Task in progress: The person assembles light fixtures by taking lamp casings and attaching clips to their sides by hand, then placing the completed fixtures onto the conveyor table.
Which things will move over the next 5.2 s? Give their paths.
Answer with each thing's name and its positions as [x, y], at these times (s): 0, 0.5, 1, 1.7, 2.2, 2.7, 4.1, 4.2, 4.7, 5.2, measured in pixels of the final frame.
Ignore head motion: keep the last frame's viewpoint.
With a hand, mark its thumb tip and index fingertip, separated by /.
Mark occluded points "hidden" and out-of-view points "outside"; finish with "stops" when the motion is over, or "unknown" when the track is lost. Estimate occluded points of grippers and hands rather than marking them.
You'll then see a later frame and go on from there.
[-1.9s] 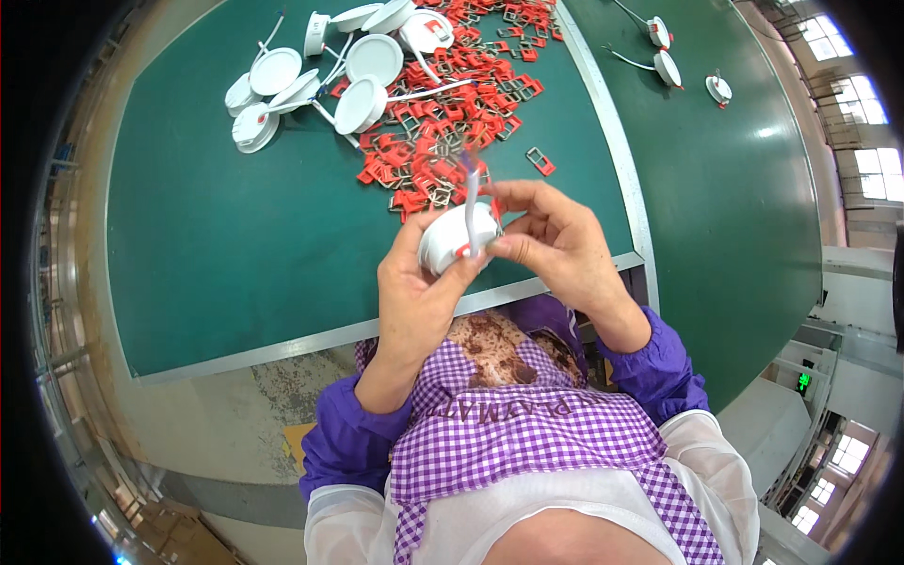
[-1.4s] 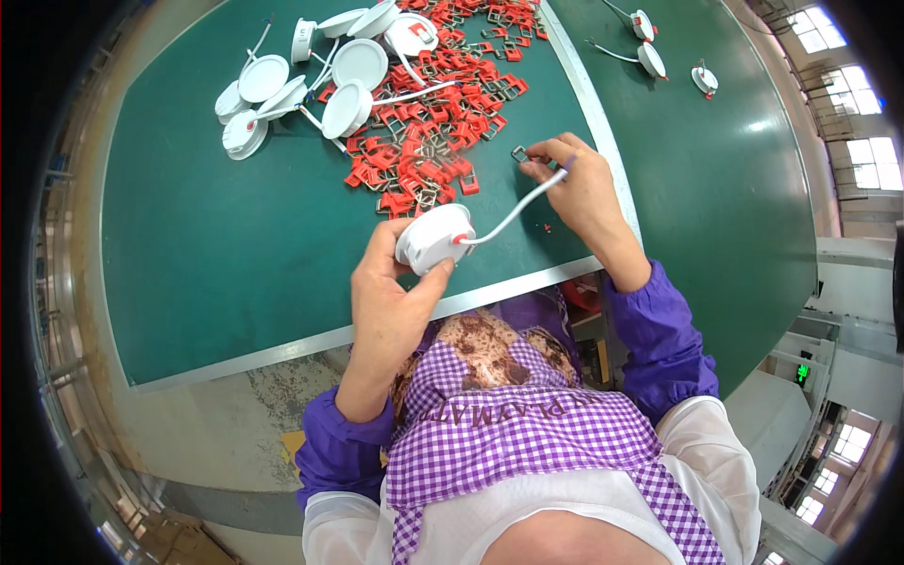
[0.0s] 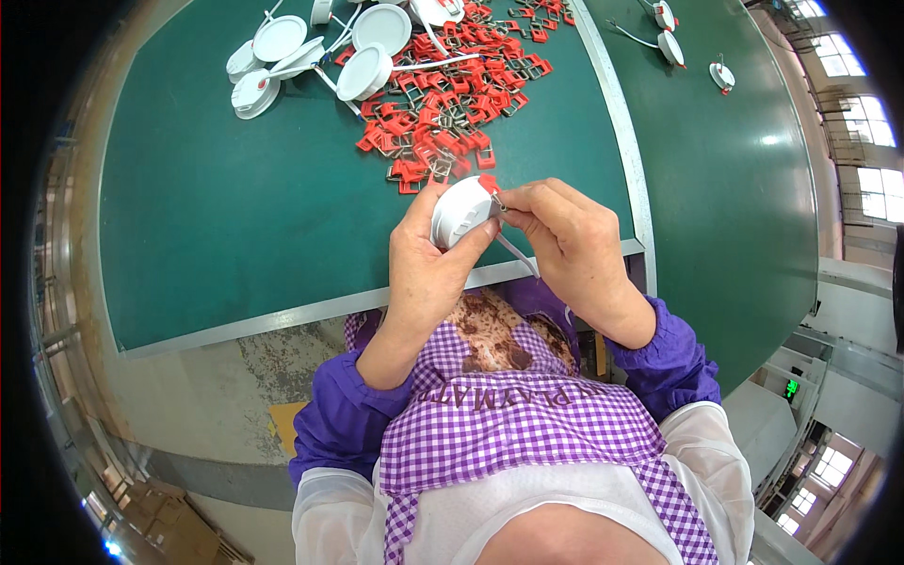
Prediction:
white round lamp casing with cable: [463, 212] [462, 217] [503, 228] [729, 101] stops
white round lamp casing with cable: [364, 72] [364, 72] [364, 72] [366, 66] [357, 117] [440, 198] [468, 212] [483, 228] [498, 259] [444, 229]
red spring clip: [493, 191] [495, 191] [542, 207] hidden hidden hidden hidden hidden hidden hidden
red spring clip: hidden hidden [484, 152] [484, 152] [484, 153] [507, 150] [497, 185] [512, 202] [511, 217] [398, 216]
left hand: [492, 221]/[478, 196] [490, 224]/[476, 197] [523, 247]/[515, 220] [388, 87]/[369, 48] [355, 127]/[347, 103] [447, 197]/[430, 172] [485, 225]/[470, 192] [494, 241]/[484, 207] [484, 271]/[491, 216] [436, 209]/[419, 191]
right hand: [512, 219]/[510, 199] [513, 218]/[510, 202] [535, 241]/[537, 175] [521, 150]/[522, 133] [485, 168]/[490, 144] [513, 159]/[511, 146] [508, 209]/[514, 172] [509, 235]/[511, 177] [516, 250]/[504, 207] [481, 153]/[493, 130]

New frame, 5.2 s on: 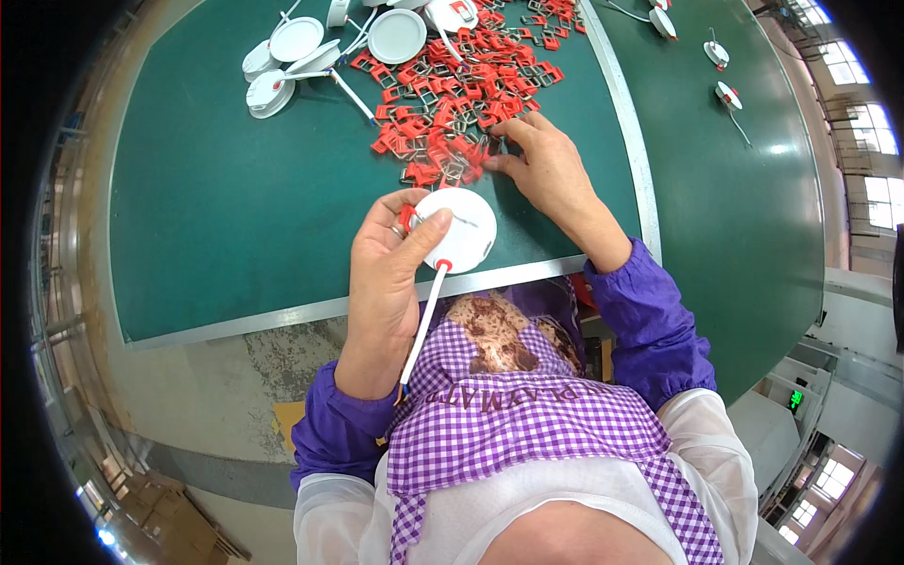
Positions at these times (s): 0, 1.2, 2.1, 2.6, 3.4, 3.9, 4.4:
white round lamp casing with cable: [452, 230] [438, 196] [669, 121] [697, 87] stops
white round lamp casing with cable: [270, 93] [270, 93] [270, 93] [276, 97] [405, 180] [433, 188] [450, 195]
red spring clip: [494, 147] [479, 179] hidden hidden hidden hidden hidden
red spring clip: hidden hidden hidden [490, 145] [490, 132] [463, 153] [480, 169]
left hand: [444, 212]/[428, 194] [447, 210]/[430, 190] [346, 116]/[324, 86] [289, 113]/[256, 89] [412, 191]/[386, 136] [455, 189]/[423, 156] [470, 204]/[445, 171]
right hand: [489, 158]/[500, 135] [485, 201]/[489, 186] [675, 139]/[687, 119] [490, 164]/[493, 135] [503, 134]/[505, 130] [488, 189]/[482, 167] [494, 196]/[492, 167]

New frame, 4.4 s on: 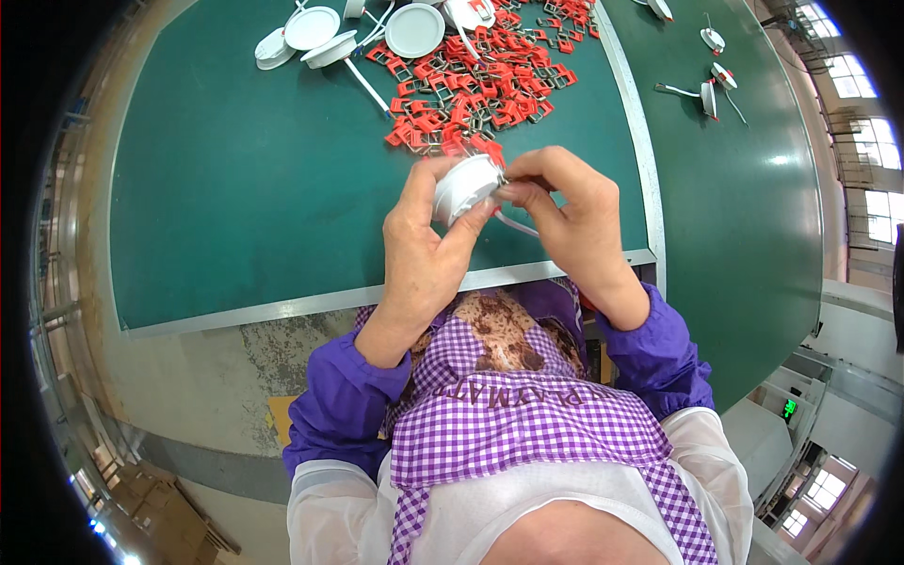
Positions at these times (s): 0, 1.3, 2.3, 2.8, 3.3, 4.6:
white round lamp casing with cable: [468, 189] [425, 225] [390, 217] [435, 233] [458, 226] [457, 194]
red spring clip: [497, 165] [424, 207] hidden hidden hidden [418, 180]
red spring clip: hidden [480, 142] hidden hidden hidden [494, 167]
left hand: [486, 199]/[462, 165] [454, 229]/[434, 207] [424, 190]/[395, 178] [476, 232]/[464, 188] [493, 213]/[485, 171] [476, 209]/[460, 187]
right hand: [509, 193]/[510, 164] [473, 143]/[501, 130] [458, 140]/[460, 147] [484, 144]/[482, 145] [513, 116]/[510, 123] [514, 197]/[513, 179]

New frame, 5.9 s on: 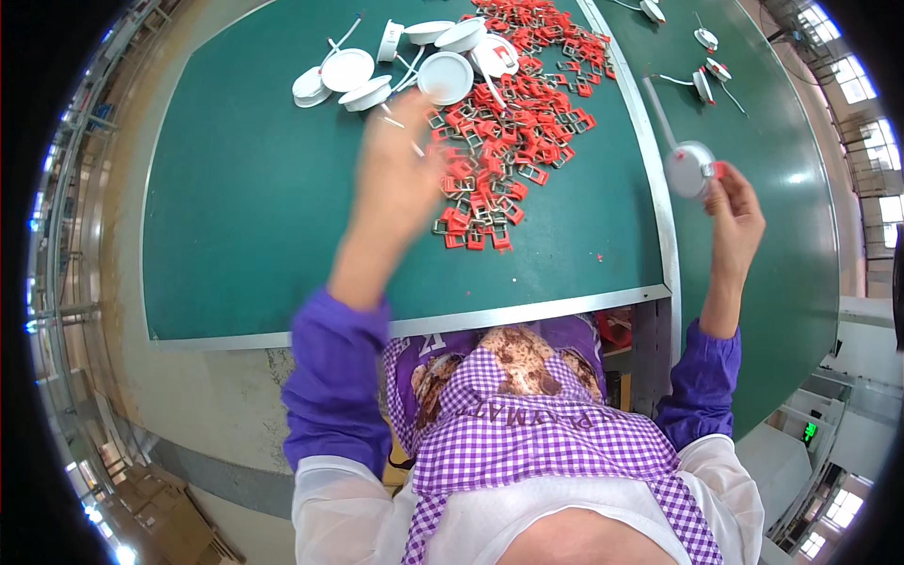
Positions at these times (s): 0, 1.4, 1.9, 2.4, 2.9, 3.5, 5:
white round lamp casing with cable: [691, 169] [721, 116] stops
white round lamp casing with cable: [366, 93] [473, 235] [488, 242] [494, 239] [503, 237] [507, 238] [473, 269]
red spring clip: [533, 174] [523, 231] [528, 224] [523, 221] [527, 213] [532, 217] [505, 287]
red spring clip: hidden [530, 175] [530, 175] [530, 175] [530, 175] [530, 175] [546, 238]
left hand: [438, 150]/[445, 97] [465, 231]/[468, 218] [496, 245]/[484, 222] [506, 245]/[494, 233] [516, 243]/[501, 224] [516, 247]/[503, 222] [488, 281]/[473, 246]
right hand: [699, 184]/[707, 165] [538, 234]/[544, 222] [540, 227]/[539, 216] [539, 240]/[537, 228] [546, 237]/[542, 221] [547, 237]/[541, 224] [543, 228]/[539, 202]

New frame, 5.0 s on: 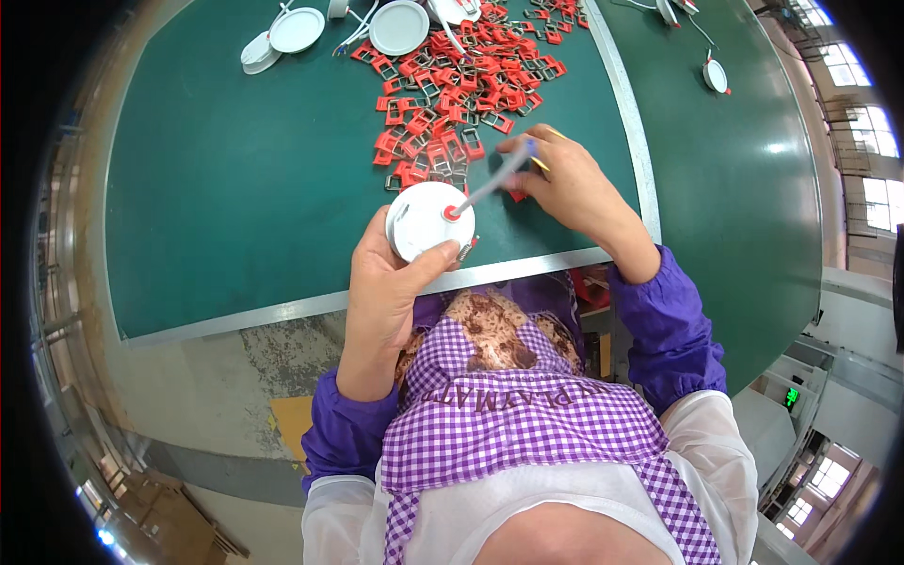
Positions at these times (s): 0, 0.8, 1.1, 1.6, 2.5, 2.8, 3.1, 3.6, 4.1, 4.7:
white round lamp casing with cable: [429, 225] [486, 206] [489, 201] [490, 204] [725, 122] stops
white round lamp casing with cable: [398, 27] [398, 27] [398, 27] [398, 27] [395, 22] [389, 29] [333, 59] [350, 117] [511, 129] [484, 148]
white round lamp casing with cable: outside outside outside outside outside outside outside [350, 23] [319, 179] [319, 179]
white round lamp casing with red clip: [453, 7] [453, 7] [453, 7] [453, 7] [453, 7] [453, 7] [444, 4] [407, 27] [409, 38] [409, 38]
red spring clip: [472, 144] [472, 144] [472, 144] [472, 144] [472, 144] [472, 144] [478, 149] [507, 154] [571, 111] [523, 129]
left hand: [453, 240]/[435, 201] [502, 212]/[488, 189] [506, 209]/[489, 189] [511, 219]/[499, 196] [426, 34]/outside [424, 42]/[391, 5] [344, 68]/[317, 40] [312, 119]/[329, 110] [505, 148]/[497, 109] [495, 163]/[476, 125]
right hand: [515, 181]/[509, 152] [531, 193]/[533, 176] [535, 205]/[534, 191] [535, 207]/[537, 199] [661, 127]/[664, 106] [485, 148]/[477, 127] [478, 161]/[478, 136] [514, 145]/[512, 135] [582, 122]/[581, 115] [532, 163]/[532, 147]

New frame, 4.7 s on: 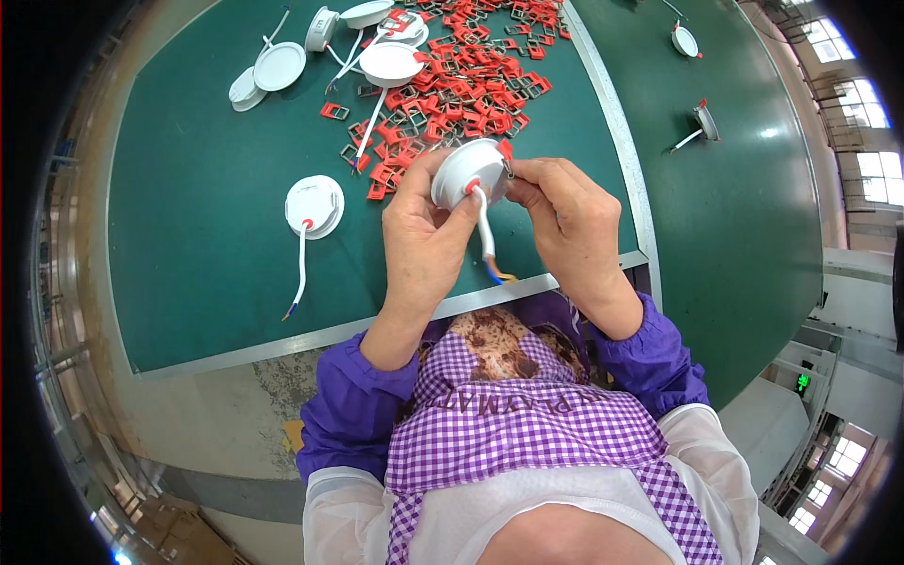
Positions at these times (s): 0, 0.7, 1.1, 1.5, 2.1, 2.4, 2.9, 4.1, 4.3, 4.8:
white round lamp casing with cable: [470, 175] [496, 238] [466, 257] [444, 266] [461, 258] [463, 254] [466, 239] [672, 144] stops
white round lamp casing with cable: [314, 206] [314, 206] [314, 206] [314, 206] [314, 206] [314, 206] [314, 206] [314, 206] [299, 182] [321, 198]
red spring clip: [506, 155] [530, 217] [498, 233] hidden hidden hidden hidden hidden hidden hidden
red spring clip: [485, 148] [485, 148] [485, 148] [503, 176] [494, 200] [491, 240] [488, 220] hidden hidden hidden
red spring clip: hidden hidden hidden hidden hidden hidden hidden [452, 190] [457, 187] [475, 162]
left hand: [483, 187]/[463, 151] [511, 254]/[497, 220] [481, 268]/[467, 231] [450, 270]/[442, 237] [481, 265]/[462, 226] [491, 257]/[475, 227] [492, 249]/[478, 226] [271, 238]/[257, 222] [304, 188]/[272, 169] [345, 172]/[316, 152]
right hand: [519, 184]/[518, 169] [524, 249]/[525, 195] [501, 218]/[497, 180] [514, 185]/[511, 172] [522, 204]/[515, 192] [513, 254]/[506, 241] [511, 240]/[506, 221] [504, 191]/[498, 178] [481, 200]/[475, 192] [485, 176]/[489, 169]

